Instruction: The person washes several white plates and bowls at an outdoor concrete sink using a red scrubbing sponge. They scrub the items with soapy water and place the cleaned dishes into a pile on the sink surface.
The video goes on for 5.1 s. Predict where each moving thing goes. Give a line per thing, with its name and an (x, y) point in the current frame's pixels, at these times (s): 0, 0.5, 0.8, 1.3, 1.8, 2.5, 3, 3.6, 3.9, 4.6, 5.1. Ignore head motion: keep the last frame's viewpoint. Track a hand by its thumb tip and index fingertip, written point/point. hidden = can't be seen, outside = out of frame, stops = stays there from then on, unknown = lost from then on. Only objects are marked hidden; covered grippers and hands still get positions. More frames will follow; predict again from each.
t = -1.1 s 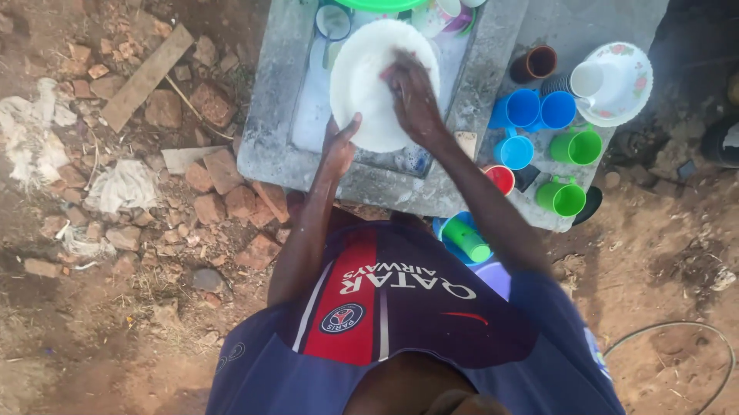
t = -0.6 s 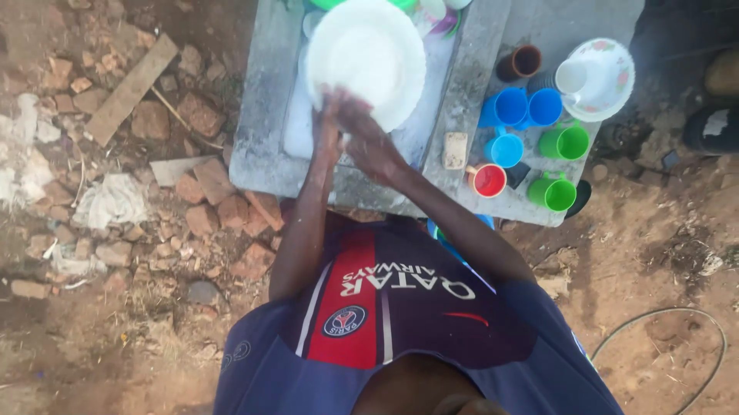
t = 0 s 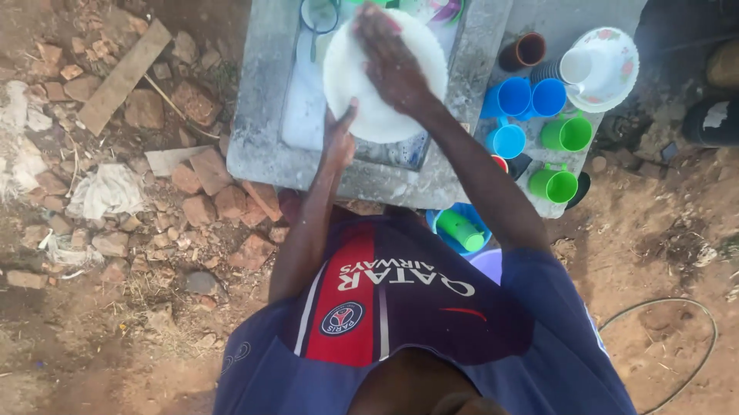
white scalloped plate: (385, 76) (348, 65) (364, 75) (355, 73) (328, 51) (355, 65) (356, 79) (359, 82) (385, 93) (357, 87) (329, 89)
red scrubbing sponge: (379, 24) (383, 75) (379, 60) (383, 51) (341, 90) (357, 87) (354, 99) (350, 122) (343, 72) (359, 100) (297, 133)
left hand: (354, 96)/(342, 76) (323, 87)/(305, 64) (345, 113)/(321, 75) (334, 112)/(310, 82) (297, 91)/(278, 90) (331, 76)/(301, 72) (331, 102)/(313, 90) (323, 80)/(299, 84) (336, 89)/(327, 79) (325, 90)/(306, 87) (293, 98)/(283, 88)
right hand: (362, 63)/(354, 27) (392, 77)/(389, 52) (383, 59)/(373, 54) (375, 59)/(375, 49) (340, 112)/(330, 98) (367, 110)/(361, 83) (364, 126)/(353, 102) (354, 148)/(342, 126) (349, 109)/(346, 75) (359, 130)/(351, 99) (314, 156)/(298, 131)

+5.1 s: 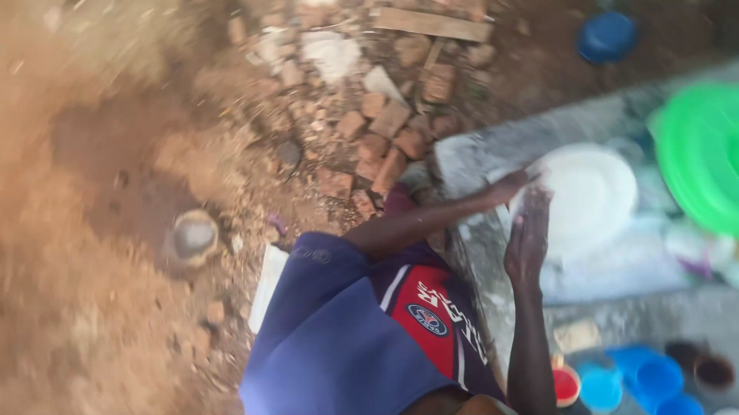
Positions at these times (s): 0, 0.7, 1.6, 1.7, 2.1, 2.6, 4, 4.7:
white scalloped plate: (574, 202) (568, 208) (624, 250) (629, 261) (611, 252) (544, 191) (534, 241) (558, 222)
red scrubbing sponge: (537, 196) (599, 235) (595, 245) (595, 239) (650, 247) (629, 323) (635, 323) (635, 323)
left hand: (552, 177)/(547, 163) (527, 184)/(537, 171) (604, 230)/(601, 202) (599, 252)/(605, 214) (581, 239)/(597, 206) (516, 178)/(527, 152) (516, 221)/(515, 201) (554, 199)/(552, 191)
right hand: (524, 219)/(538, 196) (572, 237)/(596, 221) (605, 250)/(614, 244) (615, 238)/(620, 236) (653, 236)/(691, 235) (626, 313)/(663, 323) (543, 274)/(562, 282) (589, 242)/(607, 230)

